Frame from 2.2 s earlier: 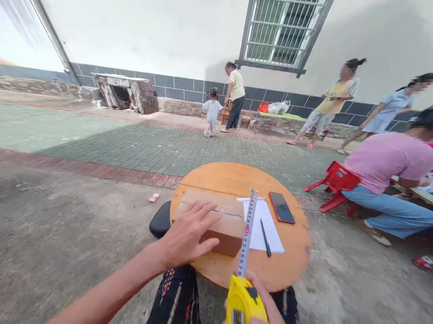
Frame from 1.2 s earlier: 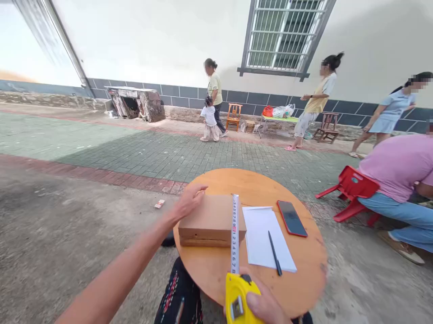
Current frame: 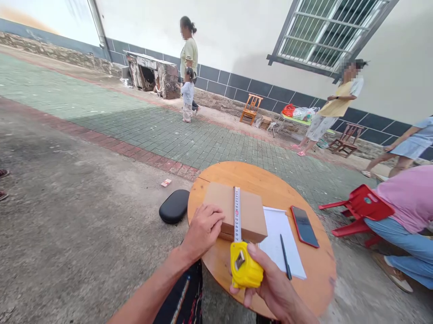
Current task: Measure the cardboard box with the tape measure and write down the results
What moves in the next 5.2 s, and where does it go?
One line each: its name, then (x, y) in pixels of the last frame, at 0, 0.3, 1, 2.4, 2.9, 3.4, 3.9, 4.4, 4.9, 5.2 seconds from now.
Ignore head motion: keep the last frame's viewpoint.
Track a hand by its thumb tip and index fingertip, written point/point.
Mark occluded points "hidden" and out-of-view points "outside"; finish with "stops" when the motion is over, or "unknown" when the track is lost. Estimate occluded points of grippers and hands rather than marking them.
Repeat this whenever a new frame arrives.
yellow tape measure: (245, 265) (251, 302) (261, 323) (236, 194) stops
black pen: (286, 257) (286, 257) (286, 257) (286, 257) (286, 257) (326, 285) outside (318, 276) (322, 280) (316, 279)
left hand: (221, 219)/(228, 219) (214, 215)/(217, 202) (239, 287)/(246, 279) (231, 236)/(225, 224) (242, 272)/(243, 268) (253, 284)/(256, 284) (271, 308)/(280, 307) (283, 295)/(291, 283) (277, 292)/(285, 279) (279, 293)/(286, 280)
right hand: (246, 245)/(235, 254) (250, 309)/(236, 271) outside/(252, 287) (258, 213)/(255, 206) (295, 250)/(293, 255) (329, 282)/(315, 267) (343, 307)/(334, 304) (303, 264)/(296, 259) (303, 265)/(297, 263) (296, 265)/(290, 267)

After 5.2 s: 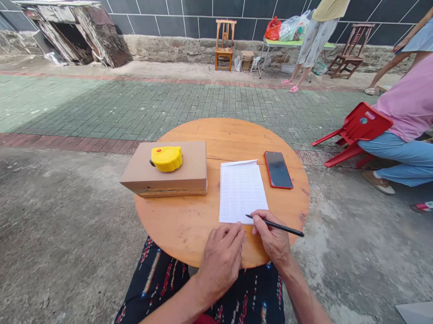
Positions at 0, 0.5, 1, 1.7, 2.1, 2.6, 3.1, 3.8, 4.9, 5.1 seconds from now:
black pen: (275, 225) (267, 225) (266, 225) (265, 225) (270, 224) (267, 224) (266, 225) (274, 225) (268, 224) (268, 224)

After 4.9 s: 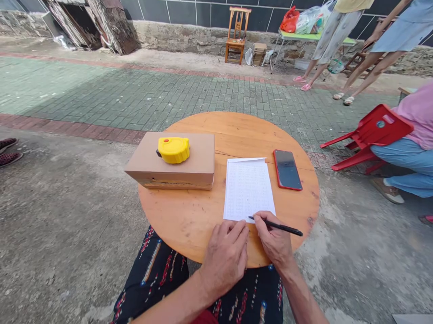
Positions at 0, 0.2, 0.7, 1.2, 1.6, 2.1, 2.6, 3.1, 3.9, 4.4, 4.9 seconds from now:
black pen: (276, 226) (276, 225) (279, 226) (280, 226) (281, 225) (287, 227) (281, 226) (280, 226) (286, 227) (273, 227) (253, 217)
right hand: (257, 217)/(253, 222) (257, 217)/(254, 222) (259, 217)/(256, 223) (259, 217)/(256, 222) (259, 217)/(256, 222) (265, 216)/(261, 220) (262, 217)/(258, 221) (260, 216)/(256, 221) (265, 216)/(261, 219) (267, 213)/(263, 202) (283, 225)/(273, 211)

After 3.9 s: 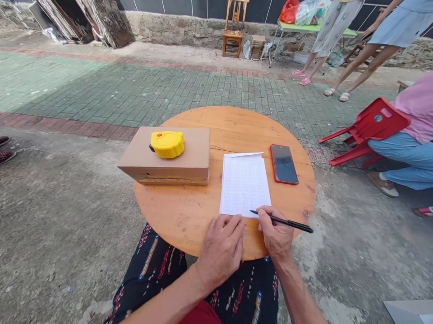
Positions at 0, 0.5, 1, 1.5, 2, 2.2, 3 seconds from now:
black pen: (282, 221) (269, 221) (250, 211) stops
left hand: (240, 237)/(248, 225) (241, 237)/(248, 227) (241, 238)/(249, 229) (239, 241)/(249, 234) (218, 241)/(223, 218) (221, 238)/(224, 211) (147, 211)/(142, 191)
right hand: (261, 210)/(257, 213) (263, 207)/(260, 196) (280, 218)/(269, 205) (280, 223)/(271, 211) (282, 228)/(274, 216) (281, 228)/(274, 215) (245, 201)/(250, 183)

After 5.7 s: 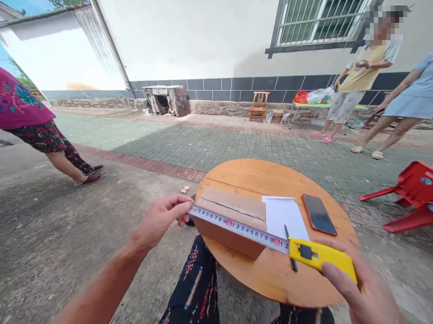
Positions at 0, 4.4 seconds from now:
brown cardboard box: (231, 221) (231, 197)
left hand: (192, 205)/(193, 208) (232, 179)/(235, 177)

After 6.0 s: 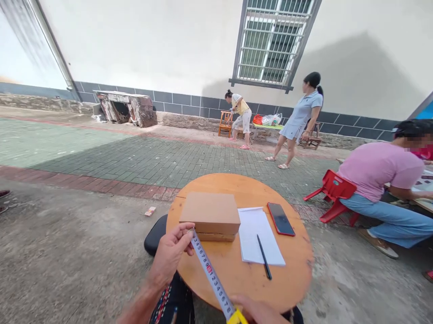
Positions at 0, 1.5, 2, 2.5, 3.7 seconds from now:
yellow tape measure: (237, 319) (215, 203) stops
left hand: (197, 231)/(196, 227) (175, 267)/(173, 254) (188, 246)/(177, 230) (187, 241)/(175, 227) (186, 240)/(173, 229)
right hand: outside/(225, 311) (233, 208)/(235, 200) (234, 225)/(234, 216) (231, 226)/(233, 214) (266, 247)/(266, 255)

